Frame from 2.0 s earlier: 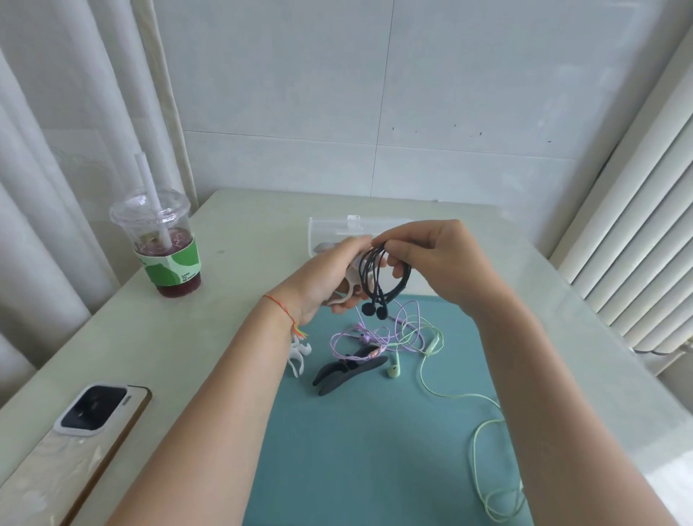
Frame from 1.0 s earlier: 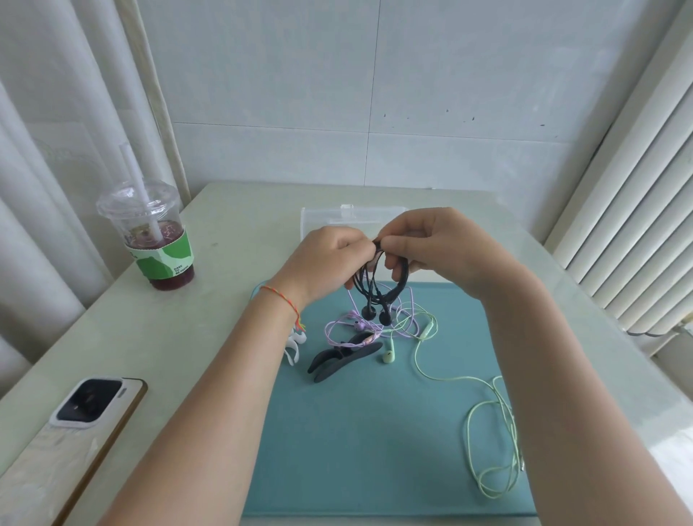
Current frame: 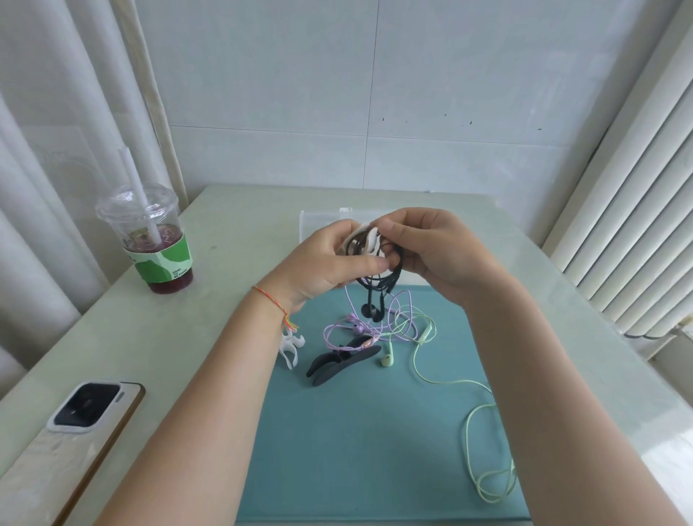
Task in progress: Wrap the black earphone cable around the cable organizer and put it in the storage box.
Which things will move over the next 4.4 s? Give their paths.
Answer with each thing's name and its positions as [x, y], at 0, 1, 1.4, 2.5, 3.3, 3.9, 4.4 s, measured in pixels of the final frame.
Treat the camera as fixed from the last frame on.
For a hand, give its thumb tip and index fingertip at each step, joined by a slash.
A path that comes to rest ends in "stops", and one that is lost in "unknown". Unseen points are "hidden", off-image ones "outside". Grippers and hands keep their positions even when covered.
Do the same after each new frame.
black earphones: [378, 278] [383, 285] [377, 276] [386, 277] [383, 288] [378, 268] [371, 248]
cream clip cable organizer: [366, 242] hidden hidden hidden [370, 250] [370, 227] [363, 237]
left hand: [390, 263]/[376, 249] [378, 253]/[353, 280] [373, 250]/[367, 269] [375, 227]/[358, 259] [401, 266]/[381, 257] [381, 225]/[380, 235] [355, 222]/[361, 236]
right hand: [381, 228]/[375, 237] [379, 253]/[370, 250] [384, 234]/[365, 227] [386, 245]/[385, 249] [373, 252]/[369, 255] [385, 234]/[382, 229] [390, 248]/[380, 241]

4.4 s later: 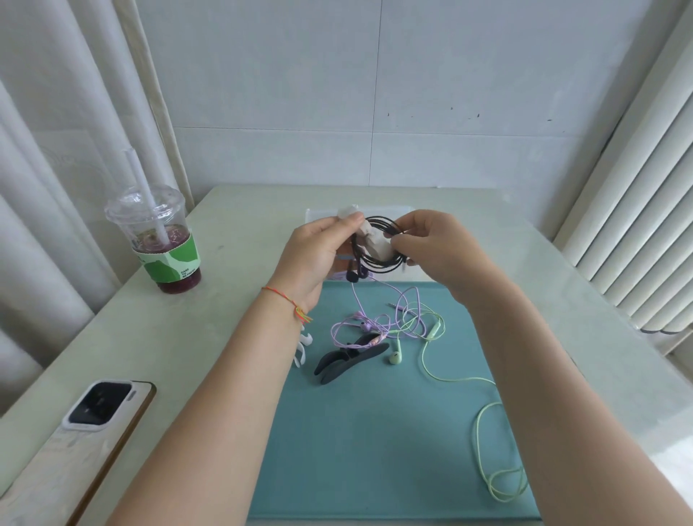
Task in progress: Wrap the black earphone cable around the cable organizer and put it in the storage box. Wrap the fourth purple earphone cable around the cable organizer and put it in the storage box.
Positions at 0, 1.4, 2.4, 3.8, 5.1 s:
black earphones: [377, 245] [351, 225] [366, 224] [334, 236] [351, 240]
cream clip cable organizer: [368, 234] [349, 194] [366, 195] [326, 230] [367, 238]
purple earphones: [376, 323] [376, 323] [376, 323] [376, 323] [368, 275]
left hand: [360, 219]/[367, 233] [330, 207]/[344, 205] [347, 203]/[358, 204] [329, 238]/[334, 243] [331, 247]/[351, 239]
right hand: [396, 245]/[386, 237] [388, 224]/[387, 219] [378, 213]/[384, 215] [383, 253]/[394, 265] [406, 249]/[407, 256]

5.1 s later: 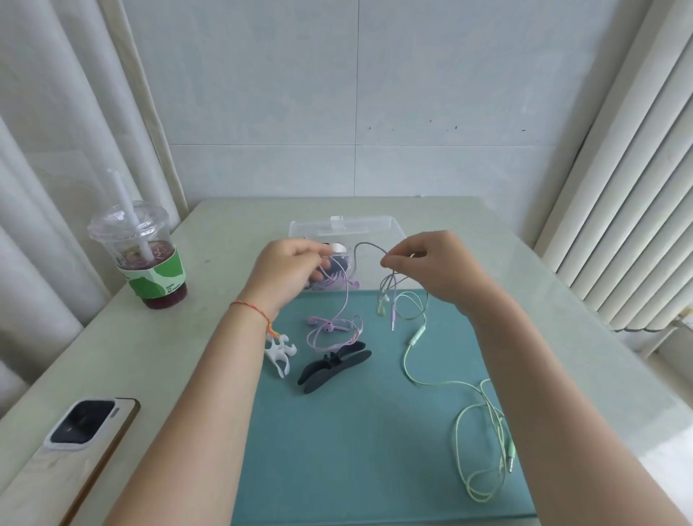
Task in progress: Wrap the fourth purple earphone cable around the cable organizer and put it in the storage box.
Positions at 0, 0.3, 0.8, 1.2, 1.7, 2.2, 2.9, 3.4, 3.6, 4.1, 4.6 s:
purple earphones: [349, 284] [368, 285] [375, 277] [391, 280] [392, 292] [409, 312] [380, 290] [388, 251] [377, 264] [384, 244] [364, 265]
left hand: [314, 258]/[333, 250] [355, 277]/[364, 284] [372, 287]/[367, 287] [395, 262]/[389, 265] [403, 276]/[396, 292] [366, 278]/[370, 289] [364, 254]/[358, 275] [339, 257]/[337, 277] [357, 267]/[366, 278] [356, 267]/[353, 281] [372, 265]/[374, 282]
right hand: [387, 258]/[388, 265] [389, 246]/[390, 252] [414, 227]/[410, 234] [390, 230]/[394, 241] [413, 214]/[410, 224] [439, 230]/[426, 234] [415, 243]/[399, 231] [453, 249]/[445, 252] [402, 262]/[400, 239] [430, 224]/[421, 224] [381, 264]/[370, 252]

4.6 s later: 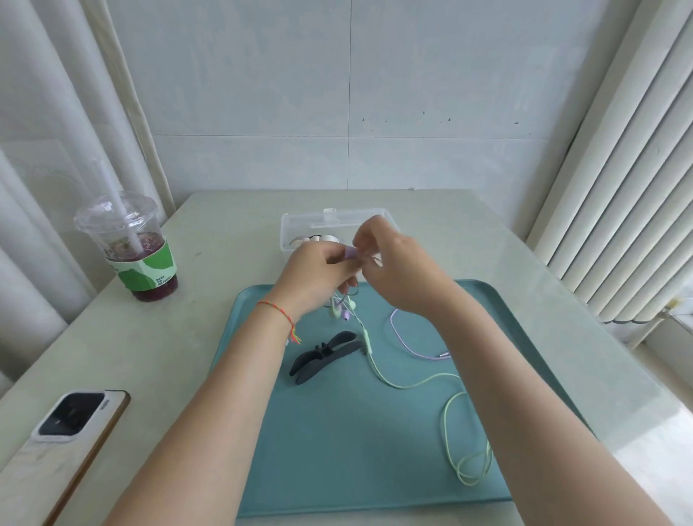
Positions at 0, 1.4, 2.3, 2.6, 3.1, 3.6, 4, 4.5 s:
purple earphones: [353, 256] [360, 266] [363, 270] [356, 272] [362, 253] [366, 249] [371, 260] [361, 246]
left hand: [362, 257]/[364, 273] [355, 254]/[354, 256] [345, 265]/[354, 265] [335, 248]/[344, 252] [340, 237]/[340, 245] [351, 250]/[353, 252] [375, 278]/[378, 279] [353, 248]/[361, 251]
right hand: [371, 255]/[360, 243] [365, 239]/[366, 243] [371, 241]/[378, 251] [363, 263]/[361, 269] [386, 227]/[386, 241] [387, 215]/[385, 227] [392, 211]/[383, 224] [357, 279]/[361, 287]

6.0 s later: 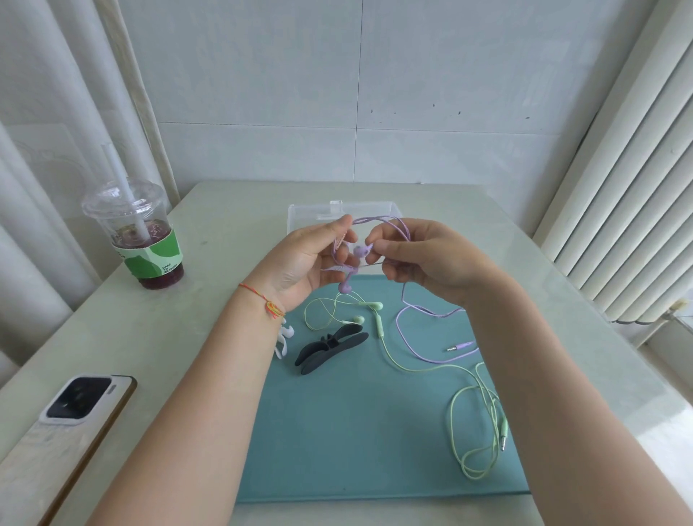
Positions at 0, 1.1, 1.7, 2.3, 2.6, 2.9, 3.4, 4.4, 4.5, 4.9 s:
purple earphones: [368, 245] [354, 245] [366, 242] [363, 239] [371, 246] [371, 241] [363, 236] [361, 235] [364, 227] [370, 240]
left hand: [351, 219]/[356, 242] [334, 202]/[341, 219] [352, 232]/[365, 241] [337, 200]/[346, 220] [355, 207]/[360, 227] [347, 204]/[356, 222] [328, 203]/[337, 218] [335, 198]/[337, 221] [332, 200]/[337, 222] [356, 204]/[358, 227]
right hand: [373, 249]/[370, 249] [363, 284]/[362, 291] [379, 225]/[365, 235] [380, 269]/[363, 257] [378, 260]/[370, 256] [367, 247]/[372, 239] [387, 249]/[381, 262] [381, 247]/[381, 237] [390, 233]/[392, 240] [372, 238]/[378, 248]

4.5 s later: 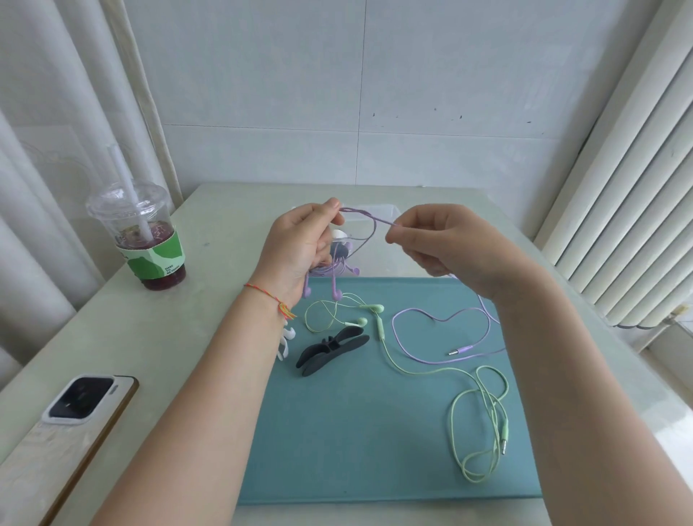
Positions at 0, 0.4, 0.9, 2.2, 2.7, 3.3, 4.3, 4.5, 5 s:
purple earphones: [366, 230] [372, 242] [375, 243] [380, 247] [368, 256] [387, 271] [366, 271] [362, 266] [356, 283]
left hand: [335, 203]/[339, 225] [359, 207]/[361, 230] [354, 204]/[357, 230] [365, 238]/[366, 247] [338, 232]/[345, 248] [377, 250]/[382, 244] [370, 245]/[376, 261] [363, 248]/[370, 265] [366, 245]/[365, 266]
right hand: [392, 236]/[394, 243] [374, 240]/[380, 250] [381, 230]/[381, 233] [365, 248]/[368, 229] [373, 247]/[372, 246] [388, 229]/[380, 212] [414, 205]/[406, 211] [441, 193]/[440, 169] [366, 260]/[379, 265]

